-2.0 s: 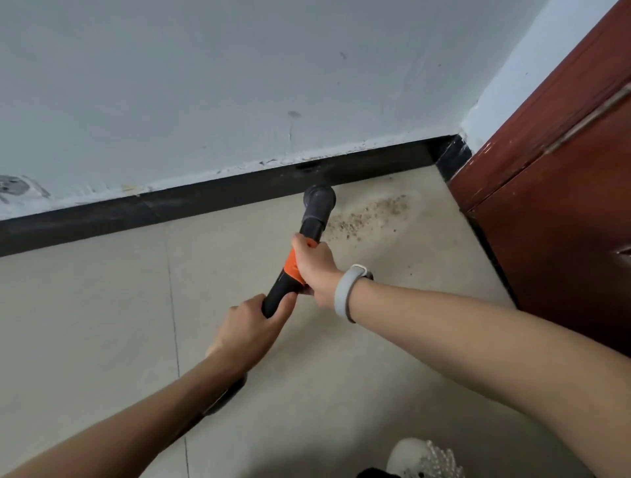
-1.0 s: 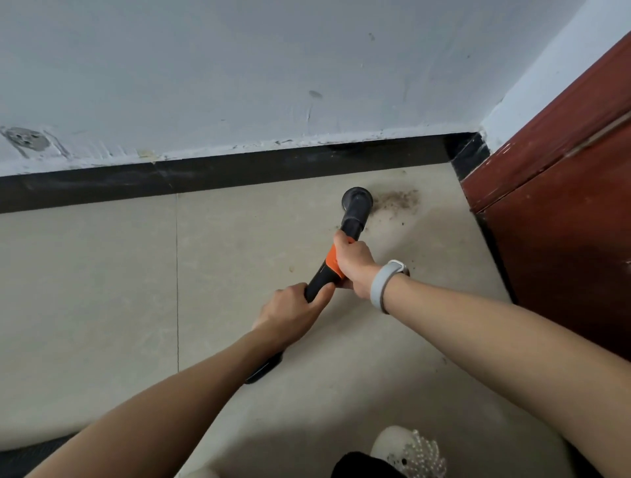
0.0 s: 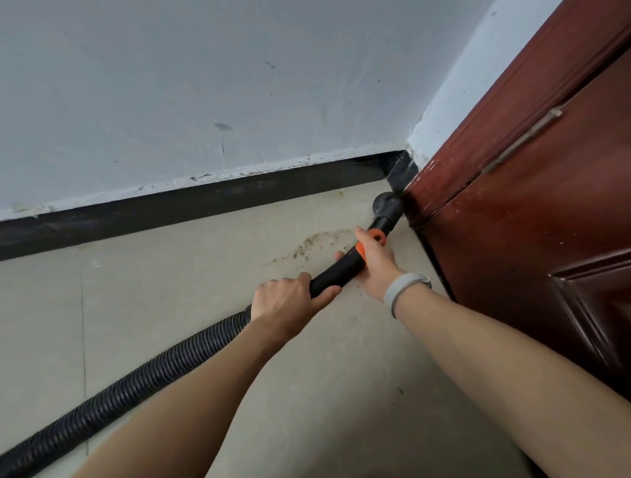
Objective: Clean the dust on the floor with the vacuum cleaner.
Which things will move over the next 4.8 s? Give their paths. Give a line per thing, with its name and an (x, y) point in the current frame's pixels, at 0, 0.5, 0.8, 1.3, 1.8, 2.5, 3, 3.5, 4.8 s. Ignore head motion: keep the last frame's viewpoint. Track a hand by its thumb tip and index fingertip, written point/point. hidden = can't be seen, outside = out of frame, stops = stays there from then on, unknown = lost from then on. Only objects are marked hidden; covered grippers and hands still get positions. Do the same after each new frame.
black vacuum hose with orange-collared handle and nozzle: (330, 278) (330, 292) (319, 308) (212, 385) (182, 406) (255, 371) (275, 368) (281, 321) (273, 370)
left hand: (335, 285)/(302, 291) (333, 298)/(303, 303) (320, 319)/(285, 321) (208, 402)/(177, 410) (175, 426)/(143, 447) (252, 388)/(221, 399) (276, 384)/(247, 393) (283, 332)/(252, 346) (271, 386)/(240, 392)
right hand: (351, 229)/(357, 240) (361, 247)/(365, 258) (348, 259)/(350, 267) (240, 310)/(257, 315) (197, 323)/(231, 332) (275, 304)/(291, 312) (296, 301)/(310, 311) (299, 263)/(311, 272) (321, 306)/(316, 319)

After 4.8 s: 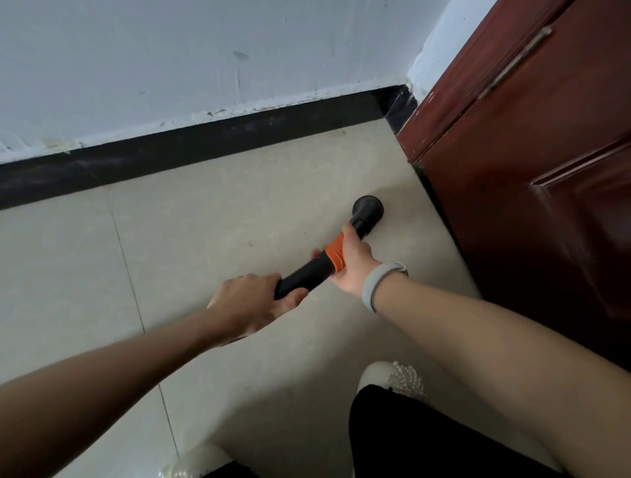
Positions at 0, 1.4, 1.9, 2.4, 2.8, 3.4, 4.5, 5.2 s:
black vacuum hose with orange-collared handle and nozzle: (301, 279) (320, 298) (341, 250) (250, 330) (198, 393) (92, 393) (92, 333) (56, 427)
left hand: (303, 286)/(276, 295) (320, 306)/(290, 302) (346, 258)/(321, 255) (253, 346)/(224, 356) (195, 407)/(161, 409) (102, 387)/(57, 425) (100, 319)/(80, 366) (66, 412)/(47, 458)
right hand: (337, 226)/(332, 240) (380, 263)/(363, 271) (389, 198)/(382, 211) (292, 259)/(291, 272) (255, 316)/(246, 333) (153, 313)/(156, 334) (118, 238)/(133, 264) (59, 310)/(98, 328)

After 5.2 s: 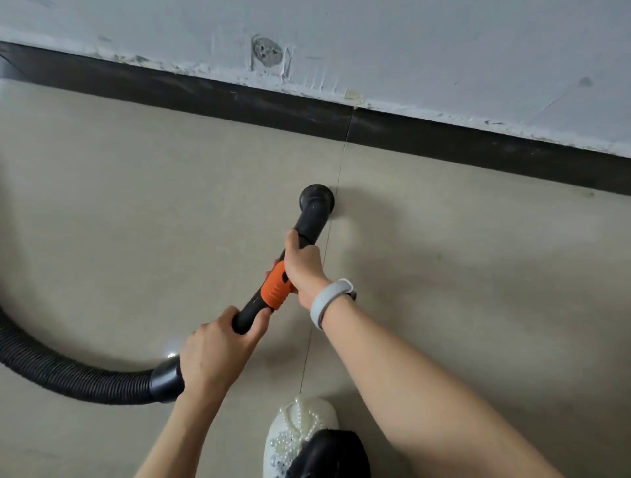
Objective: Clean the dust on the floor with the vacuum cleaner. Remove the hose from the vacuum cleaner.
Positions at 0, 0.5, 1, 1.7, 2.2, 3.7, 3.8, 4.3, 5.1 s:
black vacuum hose with orange-collared handle and nozzle: (248, 313) (294, 331) (447, 263) (533, 296) hidden hidden hidden hidden hidden
left hand: (263, 309)/(238, 332) (311, 336)/(273, 346) (453, 272)/(424, 255) (565, 304)/(529, 278) unknown
right hand: (287, 228)/(290, 254) (349, 261)/(337, 283) (533, 219)/(519, 239) (625, 251)/(609, 263) unknown

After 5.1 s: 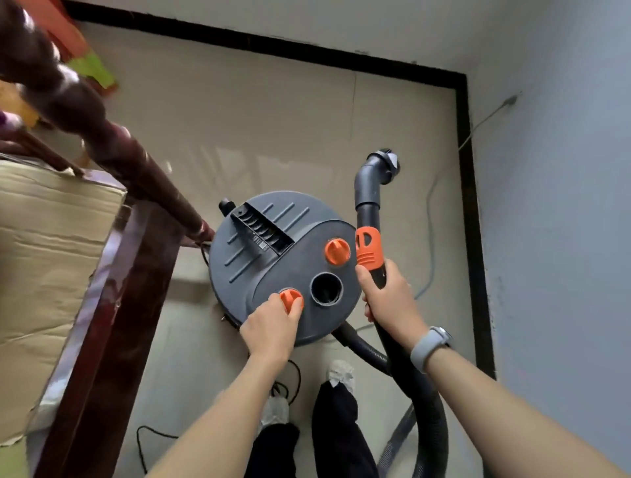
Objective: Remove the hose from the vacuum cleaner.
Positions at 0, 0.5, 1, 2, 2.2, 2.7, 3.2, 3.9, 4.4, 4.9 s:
black vacuum hose with orange-collared handle and nozzle: (404, 367) (422, 329) (438, 321) (457, 280) (470, 276) (435, 92) outside (379, 118) (410, 53) (441, 173)
left hand: (296, 295)/(278, 308) (282, 296)/(284, 316) (345, 246)/(324, 264) (340, 228)/(358, 173) (338, 208)/(341, 196) (355, 102)/(328, 88) outside (265, 204)/(248, 181) (254, 124)/(222, 91) (434, 253)/(400, 209)
right hand: (354, 264)/(361, 270) (354, 251)/(358, 251) (376, 246)/(380, 248) (373, 230)/(385, 235) (381, 236)/(390, 230) (463, 111)/(454, 84) outside (399, 147)/(405, 122) (429, 92)/(449, 69) (425, 83)/(448, 97)

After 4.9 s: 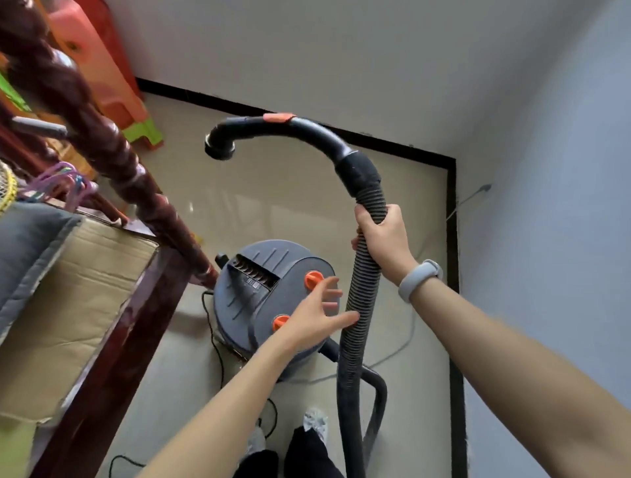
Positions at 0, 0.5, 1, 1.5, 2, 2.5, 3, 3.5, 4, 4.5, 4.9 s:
black vacuum hose with orange-collared handle and nozzle: (367, 261) (295, 259) (253, 249) (284, 222) (274, 180) (251, 228) (245, 238) (247, 242) (255, 239) (270, 233) (267, 231)
left hand: (358, 315)/(344, 280) (264, 316)/(265, 281) (200, 293)/(198, 272) (235, 248)/(230, 220) (245, 216)/(237, 192) (235, 246)/(227, 229) (228, 254)/(221, 246) (231, 253)/(223, 247) (230, 257)/(226, 251) (229, 256)/(222, 251) (225, 269)/(214, 260)
right hand: (357, 205)/(372, 215) (323, 199)/(331, 209) (306, 196)/(314, 202) (359, 198)/(345, 213) (298, 178)/(300, 150) (275, 226)/(252, 210) (274, 223)/(247, 218) (269, 233)/(248, 226) (271, 237)/(278, 230) (293, 231)/(300, 227) (290, 225)/(297, 218)

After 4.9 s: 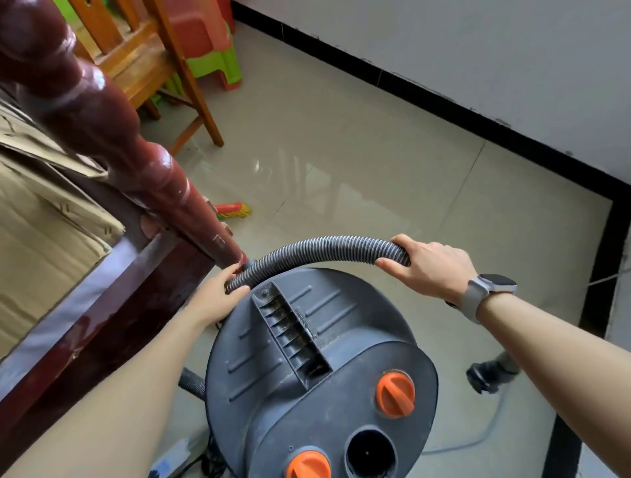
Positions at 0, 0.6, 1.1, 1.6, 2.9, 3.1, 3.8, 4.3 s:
black vacuum hose with orange-collared handle and nozzle: (330, 248) (360, 240) (362, 241) (359, 252) (427, 337) (461, 345) (393, 340) (339, 293)
left hand: (249, 288)/(239, 266) (273, 263)/(277, 241) (278, 267)/(276, 247) (277, 264)/(259, 256) (371, 360)/(362, 276) (407, 356)/(398, 279) (406, 409)/(396, 343) (329, 352)/(329, 312)
right hand: (375, 254)/(388, 241) (434, 265)/(446, 253) (423, 263)/(437, 250) (426, 283)/(437, 270) (517, 447)/(518, 423) (556, 456)/(563, 467) outside (384, 371)/(407, 329)

